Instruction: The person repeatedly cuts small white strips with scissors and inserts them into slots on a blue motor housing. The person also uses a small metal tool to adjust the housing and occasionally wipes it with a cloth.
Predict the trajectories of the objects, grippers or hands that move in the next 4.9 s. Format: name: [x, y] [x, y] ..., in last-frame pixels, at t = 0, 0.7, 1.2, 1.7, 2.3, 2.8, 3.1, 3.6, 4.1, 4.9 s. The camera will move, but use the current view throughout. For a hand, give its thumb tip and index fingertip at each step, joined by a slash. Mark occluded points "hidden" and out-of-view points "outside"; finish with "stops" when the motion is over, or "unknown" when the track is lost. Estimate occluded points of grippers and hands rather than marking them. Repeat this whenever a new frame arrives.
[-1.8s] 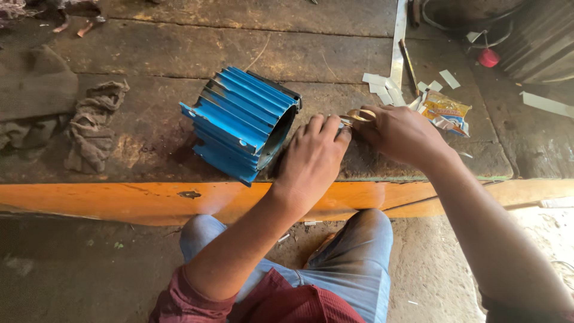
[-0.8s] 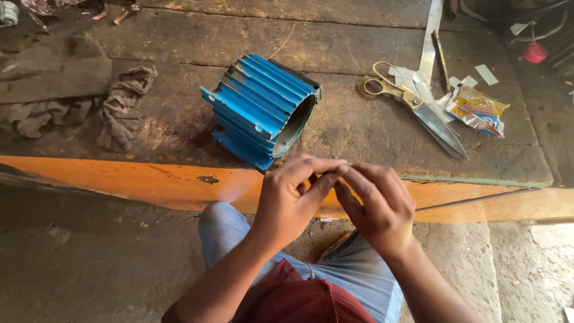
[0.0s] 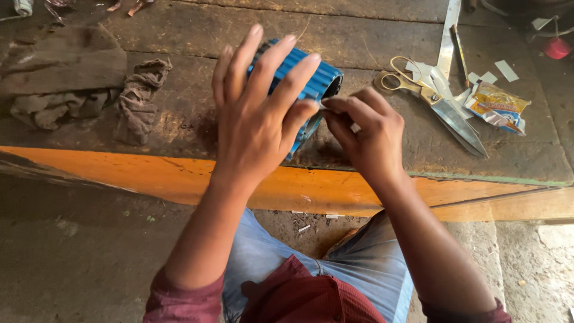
blue finned motor housing: [300, 90] [309, 108] [313, 105] [314, 105] [320, 103] [327, 103] [314, 99] [292, 101] stops
small white strip: hidden hidden hidden hidden hidden hidden [434, 88] [417, 181] [357, 218] [348, 230]
left hand: [319, 104]/[313, 62] [336, 72]/[323, 55] [339, 69]/[327, 55] [339, 69]/[324, 60] [341, 64]/[326, 60] [332, 82]/[319, 73] [316, 111]/[309, 80] [304, 181]/[301, 163] [348, 221]/[348, 209] [343, 234]/[343, 225]
right hand: [328, 115]/[328, 102] [324, 98]/[334, 88] [324, 110]/[328, 101] [325, 104]/[334, 100] [322, 98]/[331, 92] [398, 84]/[402, 80] [441, 100]/[439, 79] [443, 182]/[449, 171] [485, 84]/[494, 79] [354, 241]/[354, 229]

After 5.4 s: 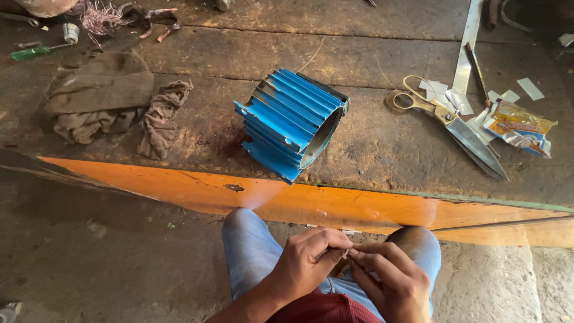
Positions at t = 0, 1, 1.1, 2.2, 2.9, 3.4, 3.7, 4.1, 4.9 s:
brass-handled scissors: [445, 118] [445, 118] [445, 118] [445, 118] [445, 118] [445, 118] [445, 118] [445, 118] [413, 120]
small white strip: [347, 252] [356, 255] [356, 253] [354, 246] [368, 243] [389, 233] [388, 231] [411, 119] [377, 133]
left hand: [344, 250]/[343, 243] [354, 254]/[349, 246] [354, 255]/[349, 245] [351, 247]/[353, 239] [361, 249]/[359, 241] [381, 236]/[381, 229] [385, 231]/[382, 223] [404, 139]/[399, 132] [377, 158]/[383, 145]
right hand: [353, 265]/[356, 254] [365, 255]/[367, 247] [364, 256]/[366, 247] [362, 261]/[363, 248] [377, 249]/[383, 243] [401, 237]/[401, 232] [398, 234]/[402, 226] [421, 141]/[432, 123] [399, 128]/[420, 128]

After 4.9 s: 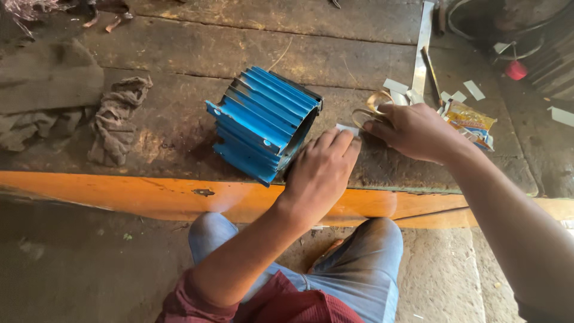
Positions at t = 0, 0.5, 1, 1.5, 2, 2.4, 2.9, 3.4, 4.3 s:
brass-handled scissors: [387, 118] [385, 120] [443, 172] [447, 180] [396, 126] [392, 114] [388, 111] [393, 116] [415, 108]
small white strip: [347, 130] [355, 127] [376, 163] [388, 155] [353, 131] [354, 128] [365, 115] [358, 119] [342, 187]
left hand: [348, 155]/[353, 142] [352, 148]/[352, 147] [367, 185]/[378, 180] [379, 163]/[376, 156] [352, 160]/[355, 151] [357, 157]/[356, 153] [357, 145]/[362, 136] [354, 149]/[360, 127] [333, 190]/[334, 180]
right hand: [366, 125]/[384, 125] [371, 125]/[385, 124] [386, 165]/[380, 159] [390, 163]/[400, 151] [380, 138]/[393, 137] [377, 120]/[389, 112] [376, 127]/[387, 126] [377, 125]/[378, 112] [339, 189]/[347, 173]

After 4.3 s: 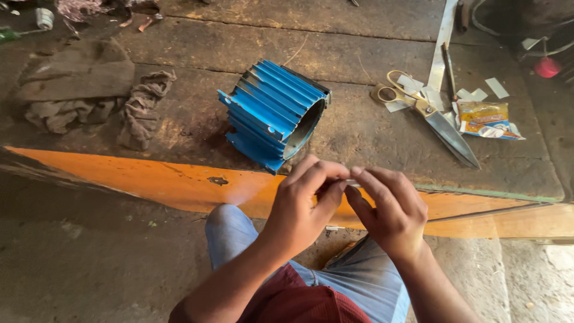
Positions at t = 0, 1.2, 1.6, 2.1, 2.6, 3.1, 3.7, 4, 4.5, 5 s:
blue finned motor housing: [275, 114] [281, 111] [282, 109] [288, 108] [288, 111] [292, 109] [287, 110] stops
small white strip: hidden hidden hidden hidden hidden hidden [377, 215] [357, 232] [353, 227] [354, 231]
left hand: [342, 185]/[343, 174] [280, 152]/[272, 130] [283, 152]/[273, 130] [284, 151]/[272, 132] [279, 152]/[272, 125] [280, 149]/[277, 106] [362, 228]/[361, 206] [350, 235]/[353, 225] stops
right hand: [350, 184]/[357, 168] [302, 144]/[313, 133] [300, 141]/[304, 132] [308, 140]/[313, 131] [332, 149]/[338, 140] [443, 106]/[442, 86] [399, 217]/[400, 200] [365, 245]/[365, 230] [356, 248]/[357, 236] [361, 237]/[366, 230]

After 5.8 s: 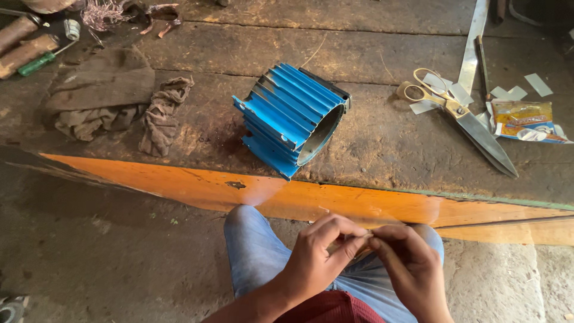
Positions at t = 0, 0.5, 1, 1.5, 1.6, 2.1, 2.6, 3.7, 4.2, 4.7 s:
brass-handled scissors: [456, 109] [456, 109] [456, 109] [456, 109] [456, 109] [453, 100] [436, 137] [474, 161] [479, 166] [439, 123]
small white strip: [368, 235] [365, 235] [371, 238] [386, 241] [389, 238] [388, 177] [387, 123] [409, 167] [417, 155] [377, 132]
left hand: [362, 242]/[362, 230] [356, 238]/[357, 231] [364, 242]/[363, 233] [377, 243]/[375, 234] [381, 238]/[378, 230] [402, 112]/[401, 110] [383, 156]/[391, 136] [402, 192]/[406, 186] [404, 150]/[400, 145] [381, 161]/[383, 155]
right hand: [375, 244]/[378, 231] [368, 252]/[371, 239] [373, 243]/[380, 237] [392, 243]/[398, 236] [391, 245]/[397, 234] [434, 107]/[459, 75] [413, 138]/[428, 128] [416, 168]/[410, 160] [418, 166]/[436, 154] [422, 133]/[434, 124]

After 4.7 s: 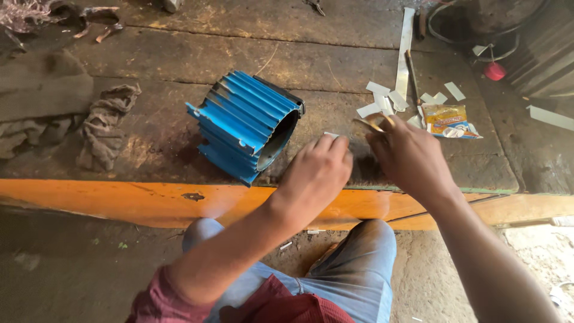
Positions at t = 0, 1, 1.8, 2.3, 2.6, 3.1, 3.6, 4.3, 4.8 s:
blue finned motor housing: [246, 126] [246, 126] [246, 126] [262, 120] [266, 122] [269, 122] [267, 122] [271, 123] [278, 123]
brass-handled scissors: [384, 126] [380, 98] [387, 118] stops
small white strip: [332, 135] hidden [301, 183] [284, 124] [285, 125] [288, 127] [291, 128] hidden hidden
left hand: [338, 163]/[338, 156] [348, 148]/[351, 146] [299, 191]/[296, 187] [260, 90]/[261, 84] [280, 65]/[271, 78] [279, 65]/[274, 74] [279, 67]/[270, 79] [278, 71]/[276, 76] [284, 69]/[279, 80]
right hand: [371, 135]/[380, 127] [366, 117]/[373, 99] [310, 194]/[312, 180] [291, 132]/[290, 124] [293, 125]/[283, 116] [287, 122]/[294, 116] [290, 139]/[293, 119] [290, 127]/[294, 121] [293, 125]/[299, 114]

